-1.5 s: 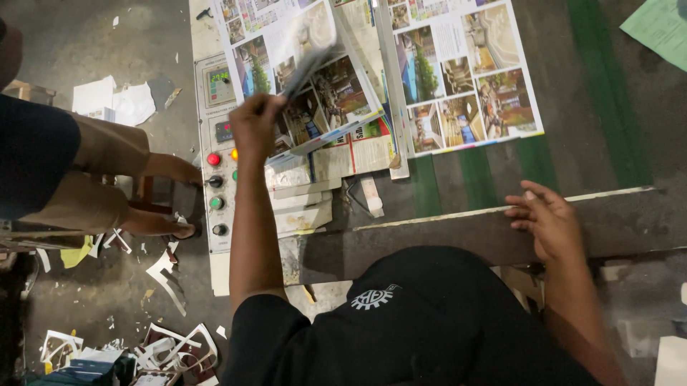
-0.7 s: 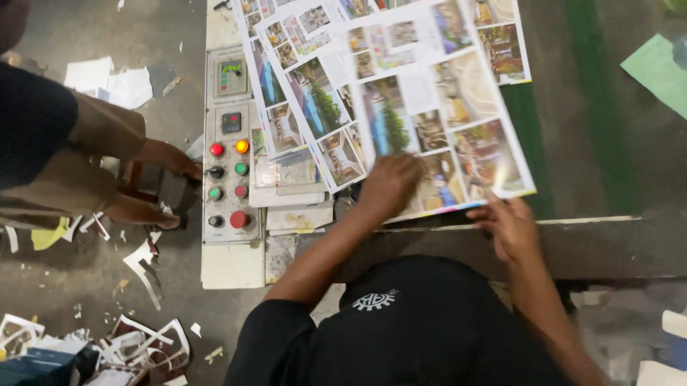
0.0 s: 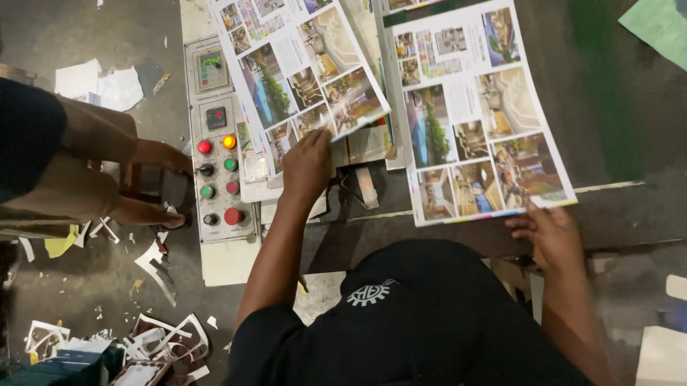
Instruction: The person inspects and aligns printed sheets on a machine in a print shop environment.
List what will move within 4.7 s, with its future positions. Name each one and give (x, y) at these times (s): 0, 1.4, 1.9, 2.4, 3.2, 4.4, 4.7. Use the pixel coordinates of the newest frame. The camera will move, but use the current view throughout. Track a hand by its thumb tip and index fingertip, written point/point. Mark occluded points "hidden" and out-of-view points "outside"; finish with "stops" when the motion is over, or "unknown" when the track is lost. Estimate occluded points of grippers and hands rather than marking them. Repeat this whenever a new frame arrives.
printed brochure sheet: (472, 113) (456, 10) (456, 10) hidden hidden hidden hidden
printed brochure sheet: (297, 59) (449, 114) (479, 120) (464, 81) (482, 26) hidden hidden
printed brochure sheet: hidden (283, 38) (290, 42) (292, 52) (413, 108) (468, 105) (459, 71)
printed brochure sheet: hidden hidden hidden hidden (278, 40) (298, 70) (300, 70)
left hand: (330, 146)/(329, 134) (340, 129)/(322, 102) (308, 106)/(307, 109) (320, 122)/(316, 125) (359, 139)/(357, 136) (334, 137)/(333, 135) (338, 143)/(336, 135)
right hand: (534, 205)/(530, 201) (531, 198)/(526, 195) (546, 216)/(541, 211) (529, 176)/(525, 174) (499, 184)/(492, 180) (526, 191)/(521, 187) (519, 173)/(515, 165)

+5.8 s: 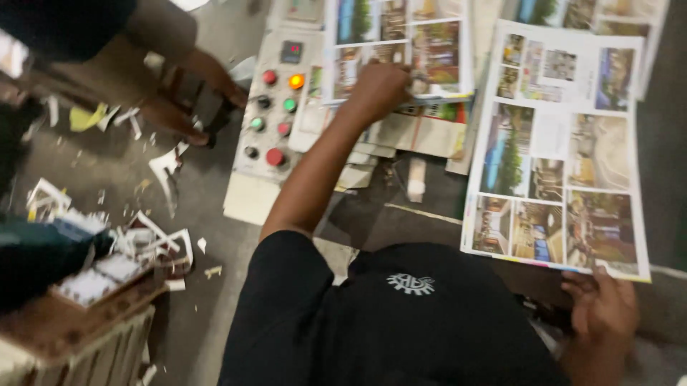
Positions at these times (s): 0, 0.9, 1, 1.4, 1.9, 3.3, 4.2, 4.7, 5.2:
printed brochure sheet: (558, 148) (601, 109) (605, 96) outside outside hidden hidden hidden hidden
printed brochure sheet: (397, 16) (412, 44) (415, 42) (486, 94) (571, 143) (579, 74) (579, 74) hidden hidden
printed brochure sheet: hidden hidden hidden outside outside (451, 50) (531, 92) (559, 143) (563, 110)
left hand: (409, 100)/(401, 93) (423, 123)/(422, 119) (425, 131)/(422, 129) (499, 220)/(499, 210) (421, 110)/(407, 84) (427, 164)/(426, 152) (392, 104)/(396, 93) (378, 94)/(366, 90) (369, 62)/(369, 64)
right hand: (600, 268)/(597, 264) (594, 221)/(587, 222) (593, 227)/(596, 217) (529, 209)/(518, 199) (600, 259)/(597, 250) (561, 216)/(556, 206) (557, 213)/(555, 209) (570, 257)/(568, 256) (563, 208)/(559, 207)

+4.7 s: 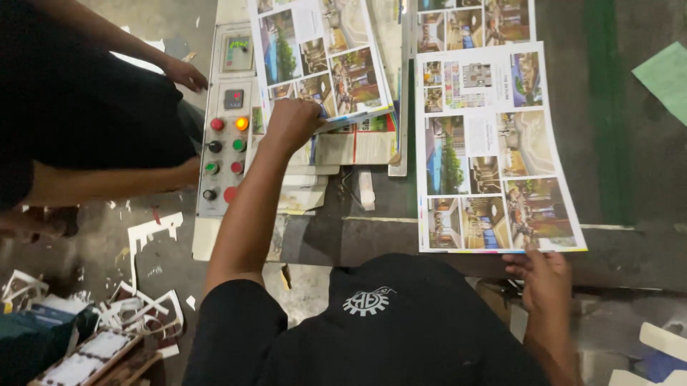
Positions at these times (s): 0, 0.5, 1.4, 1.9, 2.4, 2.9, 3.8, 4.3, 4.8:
printed brochure sheet: (488, 145) (484, 116) (477, 3) (477, 3) (477, 3) hidden hidden hidden hidden
printed brochure sheet: (317, 38) (312, 35) (362, 76) (468, 124) (493, 139) outside stops
printed brochure sheet: hidden hidden (268, 32) (316, 38) (324, 60) (315, 62) (472, 127) (501, 150) (501, 118)
printed brochure sheet: hidden hidden hidden hidden hidden (221, 13) (221, 13) (298, 27) (325, 87)
left hand: (324, 124)/(312, 122) (307, 98)/(307, 100) (396, 175)/(403, 160) (356, 138)/(339, 113) (330, 135)/(330, 136) (340, 151)/(348, 135) (345, 111)/(320, 84) (318, 89)/(317, 91) (336, 144)/(339, 136)
right hand: (530, 245)/(528, 244) (513, 201)/(510, 200) (433, 175)/(430, 158) (528, 224)/(527, 217) (536, 241)/(533, 240) (521, 204)/(517, 194) (540, 214)/(538, 207) (554, 246)/(557, 237) (543, 201)/(542, 196)

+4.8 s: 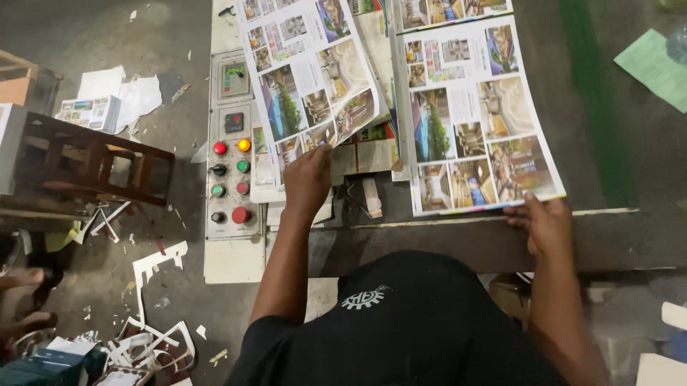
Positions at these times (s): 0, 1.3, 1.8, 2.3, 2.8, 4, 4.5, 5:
printed brochure sheet: (474, 116) (443, 24) (443, 24) hidden hidden hidden hidden hidden
printed brochure sheet: (309, 84) (472, 145) (481, 148) (461, 107) (447, 54) (447, 54) (447, 54) hidden
printed brochure sheet: hidden (300, 62) (307, 66) (313, 105) (372, 148) (483, 142) (466, 42) (466, 42)
printed brochure sheet: hidden hidden hidden hidden (276, 60) (303, 52) (324, 87) (405, 135)
left hand: (327, 156)/(329, 149) (324, 138)/(313, 132) (311, 131)/(312, 130) (335, 181)/(337, 168) (428, 240)/(424, 227) (302, 117)/(302, 118) (343, 164)/(345, 157) (426, 211)/(423, 203)
right hand: (528, 194)/(527, 189) (546, 226)/(544, 225) (546, 245)/(545, 245) (520, 188)/(516, 190) (460, 210)/(454, 204) (524, 231)/(523, 224) (522, 201)/(516, 199) (483, 205)/(475, 200)

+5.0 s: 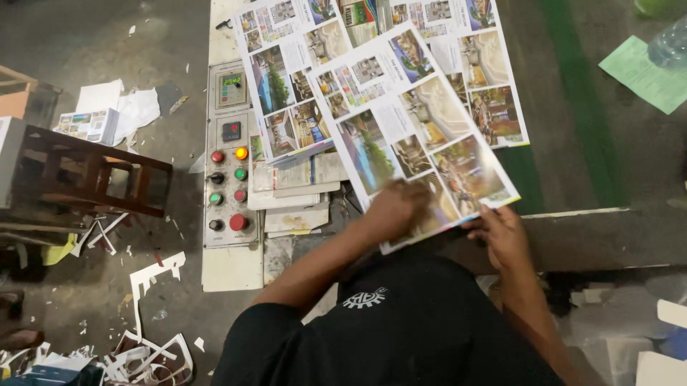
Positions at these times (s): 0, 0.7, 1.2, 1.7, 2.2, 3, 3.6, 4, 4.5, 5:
printed brochure sheet: (406, 134) (490, 147) (482, 133) (431, 73) (431, 73) (431, 73) hidden hidden hidden hidden
printed brochure sheet: (295, 66) (311, 70) (328, 91) (326, 102) (398, 137) (480, 157) (466, 125) (437, 31) stops
printed brochure sheet: hidden hidden hidden (279, 48) (279, 48) (300, 54) (322, 95) (340, 122) (431, 135) (477, 156)
printed brochure sheet: hidden hidden hidden hidden hidden hidden hidden (273, 60) (273, 60) (297, 67)
left hand: (425, 214)/(422, 206) (321, 133)/(319, 127) (340, 161)/(338, 161) (365, 181)/(363, 174) (387, 180)/(383, 179) (300, 124)/(300, 124) (328, 175)/(332, 169) (381, 207)/(381, 196) (348, 148)/(343, 134) (308, 124)/(306, 126)
right hand: (481, 208)/(474, 204) (547, 248)/(544, 248) (536, 248)/(532, 243) (513, 210)/(514, 201) (488, 205)/(484, 202) (548, 254)/(545, 246) (523, 212)/(521, 206) (486, 209)/(483, 197) (507, 213)/(505, 207) (541, 249)/(538, 246)

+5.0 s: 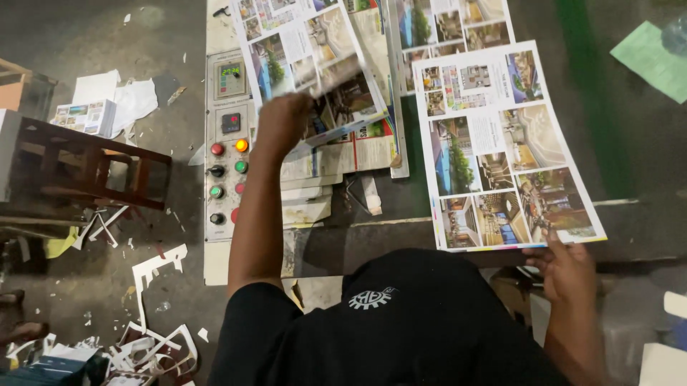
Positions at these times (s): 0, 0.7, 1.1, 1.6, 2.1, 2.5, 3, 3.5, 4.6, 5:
printed brochure sheet: (494, 145) (487, 120) (469, 69) (469, 69) (469, 69) (469, 69) hidden hidden hidden hidden
printed brochure sheet: (301, 51) (332, 83) (335, 103) (404, 137) (485, 144) (495, 146) (479, 114) (461, 52) (461, 52) hidden
printed brochure sheet: hidden hidden hidden (295, 56) (308, 56) (301, 50) (297, 52) (333, 53) (492, 141) (475, 129)
printed brochure sheet: hidden hidden hidden hidden hidden hidden hidden (267, 72) (310, 77) (315, 85)
left hand: (311, 111)/(309, 112) (339, 162)/(340, 157) (366, 179)/(364, 174) (403, 183)/(403, 173) (331, 136)/(321, 129) (293, 96)/(293, 103) (300, 99)/(290, 104) (342, 133)/(350, 122) (321, 132)/(318, 136) (331, 138)/(328, 136)
right hand: (551, 235)/(547, 232) (525, 209)/(523, 204) (510, 197)/(513, 186) (488, 200)/(483, 196) (548, 228)/(544, 222) (550, 235)/(546, 231) (524, 194)/(522, 193) (483, 197)/(479, 186) (556, 233)/(554, 226) (529, 212)/(529, 205)

